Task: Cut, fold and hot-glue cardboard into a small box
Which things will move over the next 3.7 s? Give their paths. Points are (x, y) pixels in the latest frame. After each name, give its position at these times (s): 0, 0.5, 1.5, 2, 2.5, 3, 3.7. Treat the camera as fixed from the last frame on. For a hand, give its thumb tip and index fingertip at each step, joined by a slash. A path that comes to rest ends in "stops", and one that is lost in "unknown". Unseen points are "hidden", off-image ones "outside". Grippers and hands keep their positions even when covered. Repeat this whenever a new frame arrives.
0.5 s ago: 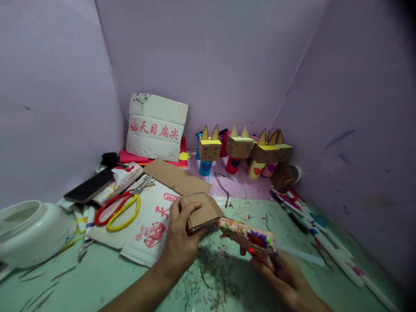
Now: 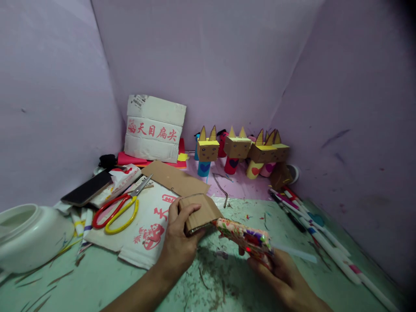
small folded cardboard box: (201, 213) (218, 229) (218, 233) (221, 236) stops
colorful patterned hot glue gun: (247, 237) (254, 207) (248, 215) stops
left hand: (200, 226)/(200, 208) (214, 247)/(214, 221) (214, 253)/(212, 218) (223, 260)/(218, 221) (215, 251)/(220, 226) (212, 249)/(218, 225) (212, 248)/(217, 226)
right hand: (247, 258)/(242, 262) (254, 217)/(251, 220) (220, 249)/(227, 209) (226, 246)/(223, 212) (227, 247)/(221, 215) (231, 249)/(220, 215) (235, 247)/(221, 228)

